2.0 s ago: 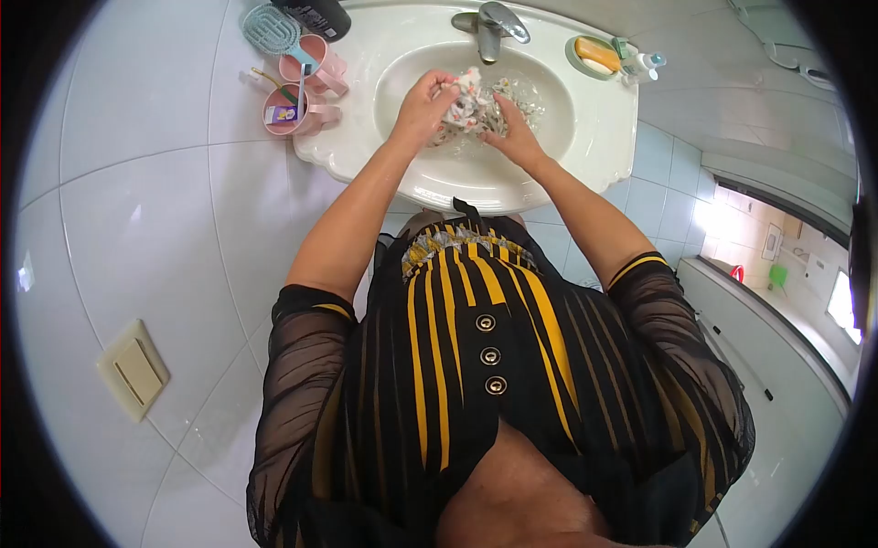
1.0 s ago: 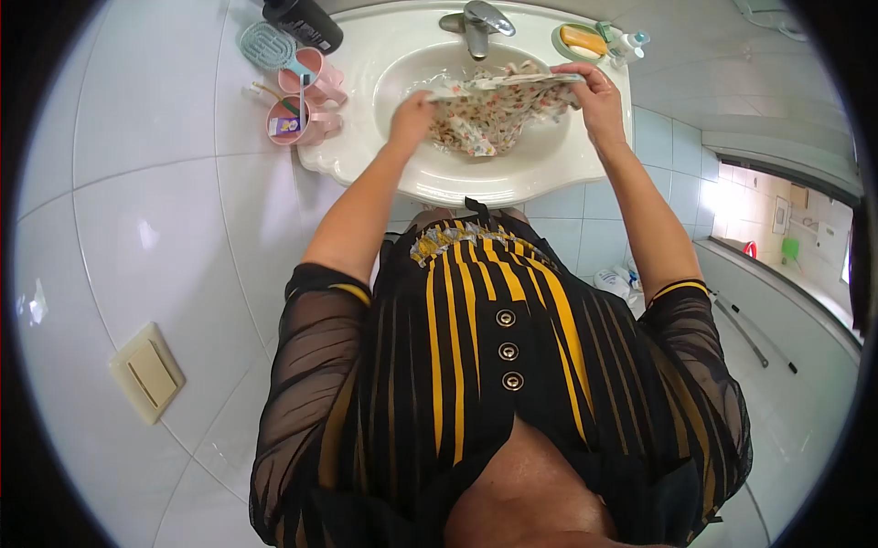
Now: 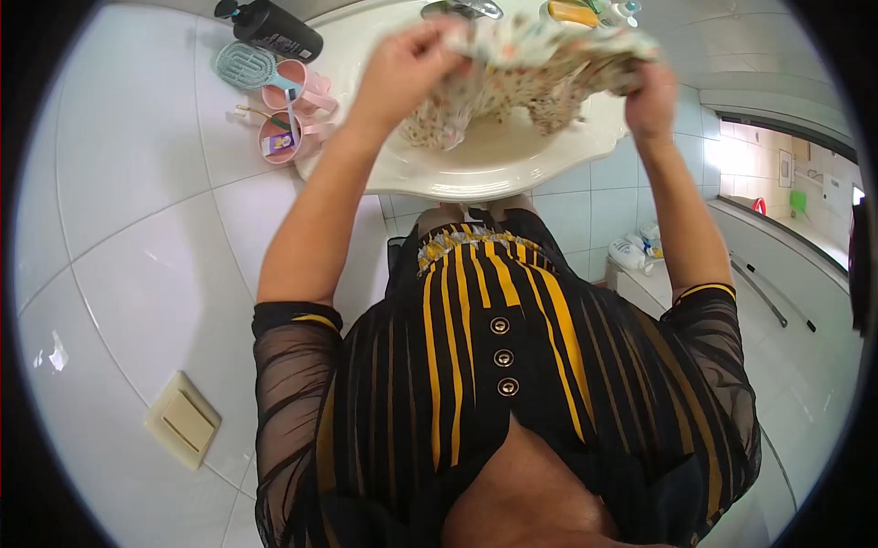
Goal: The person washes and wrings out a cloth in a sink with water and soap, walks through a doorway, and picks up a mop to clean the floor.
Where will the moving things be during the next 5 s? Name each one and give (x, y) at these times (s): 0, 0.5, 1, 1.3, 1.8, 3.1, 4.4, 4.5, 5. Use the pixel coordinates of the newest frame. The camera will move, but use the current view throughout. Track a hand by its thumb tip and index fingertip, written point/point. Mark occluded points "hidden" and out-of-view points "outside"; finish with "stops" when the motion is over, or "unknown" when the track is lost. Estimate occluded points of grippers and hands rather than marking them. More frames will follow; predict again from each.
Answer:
floral cloth: (514, 75) (479, 96) (474, 103) (475, 96) (491, 73) (512, 35) (474, 107) (475, 109) (466, 85)
left hand: (460, 49)/(468, 34) (467, 98)/(448, 79) (450, 83)/(443, 67) (452, 107)/(456, 94) (457, 78)/(456, 62) outside (457, 91)/(459, 84) (448, 83)/(448, 79) (475, 99)/(479, 79)
right hand: (627, 59)/(618, 43) (472, 99)/(476, 76) (462, 80)/(477, 85) (482, 63)/(480, 80) (572, 25)/(549, 18) outside (471, 77)/(473, 75) stops

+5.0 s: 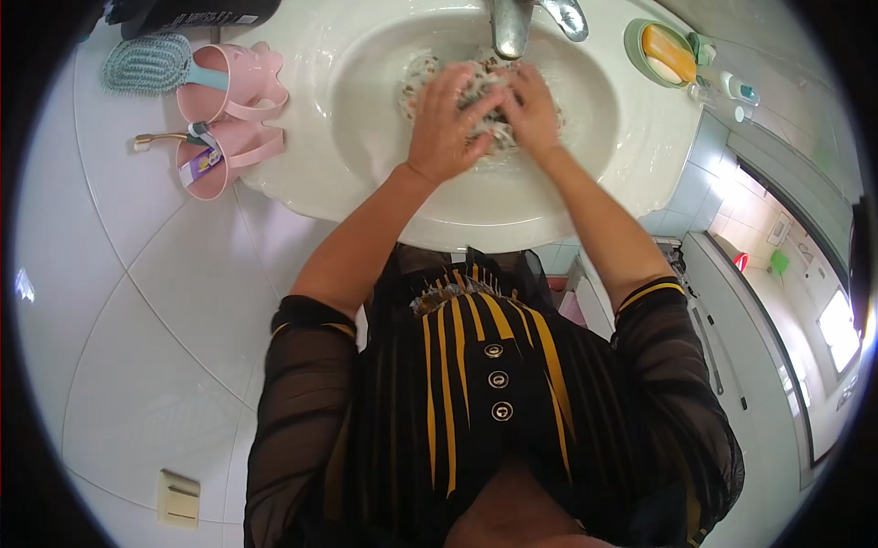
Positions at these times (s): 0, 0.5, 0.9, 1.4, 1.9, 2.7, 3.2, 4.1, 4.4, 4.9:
floral cloth: (483, 103) (474, 110) (497, 107) (478, 116) (489, 107) (575, 420) (320, 153) outside (519, 245) (520, 250)
left hand: (490, 138)/(506, 113) (469, 87)/(472, 61) (474, 100)/(476, 80) (467, 106)/(473, 78) (465, 79)/(465, 70) (534, 458)/(659, 373) unknown
right hand: (504, 88)/(505, 73) (487, 80)/(489, 71) (505, 56)/(503, 72) (488, 98)/(491, 83) (495, 52)/(496, 63) (652, 421)/(655, 374) (528, 133)/(543, 117) unknown

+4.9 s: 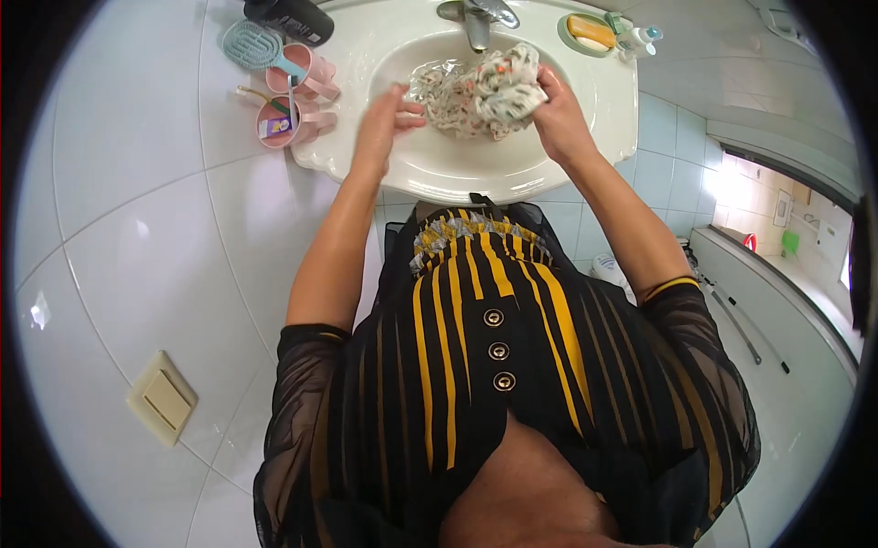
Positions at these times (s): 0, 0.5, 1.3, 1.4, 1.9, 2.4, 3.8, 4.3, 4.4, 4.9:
floral cloth: (487, 93) (504, 132) (493, 118) (491, 126) (497, 130) (450, 159) (490, 118) (484, 140) (475, 150) (471, 153)
left hand: (400, 91)/(405, 86) (465, 103)/(493, 101) (460, 127)/(495, 111) (459, 137)/(491, 124) (504, 142)/(492, 134) (428, 167)/(451, 159) (467, 126)/(488, 134) (476, 126)/(485, 147) (452, 121)/(466, 135) (472, 117)/(505, 130)
right hand: (514, 98)/(511, 74) (557, 147)/(553, 120) (532, 107)/(503, 100) (532, 89)/(498, 81) (483, 97)/(495, 84) (477, 113)/(473, 96) (487, 74)/(476, 76) (477, 105)/(493, 99) (475, 107)/(474, 108) (497, 75)/(489, 75)

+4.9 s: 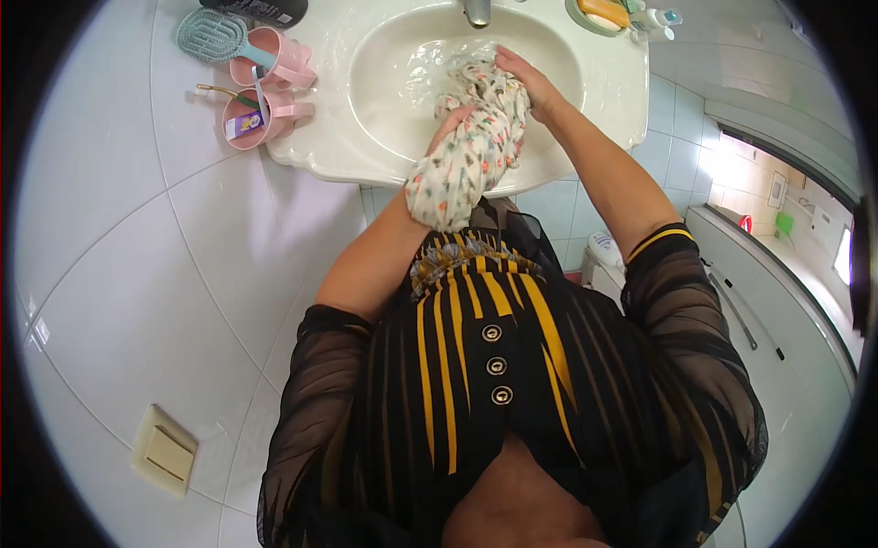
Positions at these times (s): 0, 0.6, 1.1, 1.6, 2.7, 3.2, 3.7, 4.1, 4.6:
floral cloth: (472, 144) (471, 130) (467, 134) (495, 105) (519, 106) (503, 123) (485, 120) (433, 141) (424, 157)
left hand: (476, 105)/(513, 120) (470, 88)/(499, 105) (499, 98)/(508, 124) (436, 110)/(467, 132) (589, 182)/(602, 179) (579, 165)/(584, 169) (549, 199)/(591, 178) (356, 129)/(350, 109) (396, 177)/(370, 157)
right hand: (501, 53)/(490, 53) (525, 41)/(491, 50) (499, 60)/(485, 74) (536, 51)/(529, 41) (477, 69)/(474, 76) (452, 117)/(452, 120) (469, 72)/(459, 72) (511, 149)/(498, 147) outside

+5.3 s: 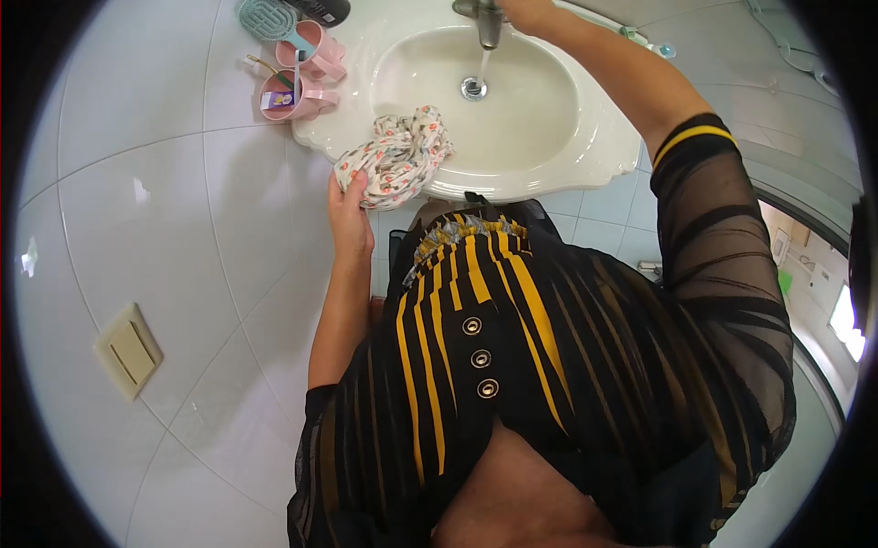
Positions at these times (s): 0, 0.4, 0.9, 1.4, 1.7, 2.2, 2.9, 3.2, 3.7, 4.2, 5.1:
floral cloth: (395, 158) (387, 156) (400, 146) (398, 143) (397, 141) (489, 90) (483, 96) (500, 99) (484, 101) (501, 93) (487, 79)
chrome faucet handle: (499, 5) (519, 7) stops
left hand: (362, 172)/(355, 155) (343, 181)/(344, 163) (350, 177)/(350, 167) unknown
right hand: (498, 6)/(499, 0) (504, 63)/(500, 64) (436, 51)/(433, 51) (487, 95)/(477, 81) (484, 105)/(478, 87) (554, 89)/(548, 81) (493, 84)/(491, 64) (520, 56)/(515, 65) (483, 100)/(486, 91) (498, 56)/(495, 63) (502, 46)/(500, 55)

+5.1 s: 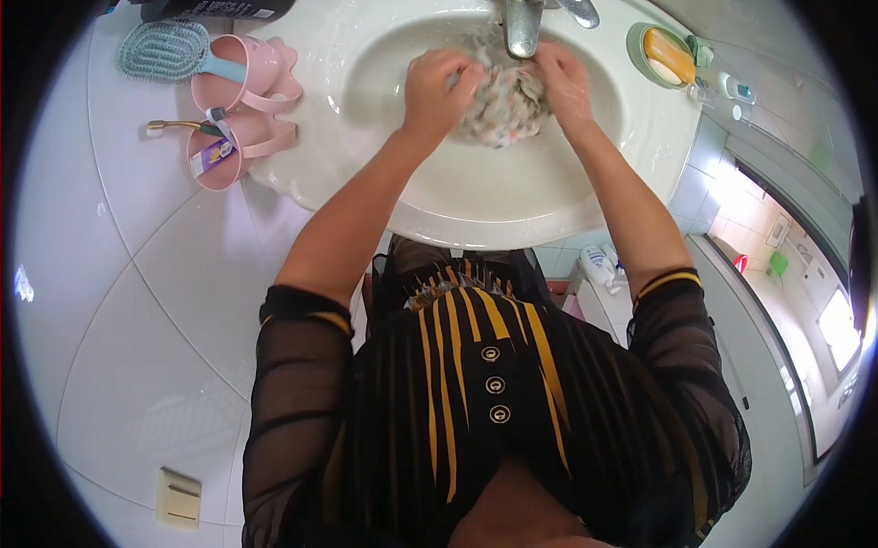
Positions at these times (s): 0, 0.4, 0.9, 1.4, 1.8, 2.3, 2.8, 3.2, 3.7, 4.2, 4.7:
floral cloth: (503, 101) (484, 107) (523, 106) (484, 111) (520, 107) (484, 110) (491, 112) (495, 134) (465, 143) (424, 137) (481, 200)
left hand: (473, 64)/(469, 66) (479, 82)/(477, 60) (506, 116)/(504, 104) (482, 66)/(476, 58) (501, 102)/(497, 91) (476, 64)/(472, 58) (418, 89)/(409, 75) (498, 179)/(499, 133) (417, 168)/(415, 136) (379, 193)/(373, 163) (358, 271)/(396, 190)
right hand: (529, 51)/(523, 56) (487, 86)/(491, 78) (538, 50)/(536, 53) (491, 76)/(499, 73) (530, 55)/(520, 63) (481, 70)/(484, 68) (549, 109)/(564, 81) (535, 159)/(530, 138) (591, 117)/(578, 113) (491, 124)/(490, 125) (573, 215)/(567, 152)

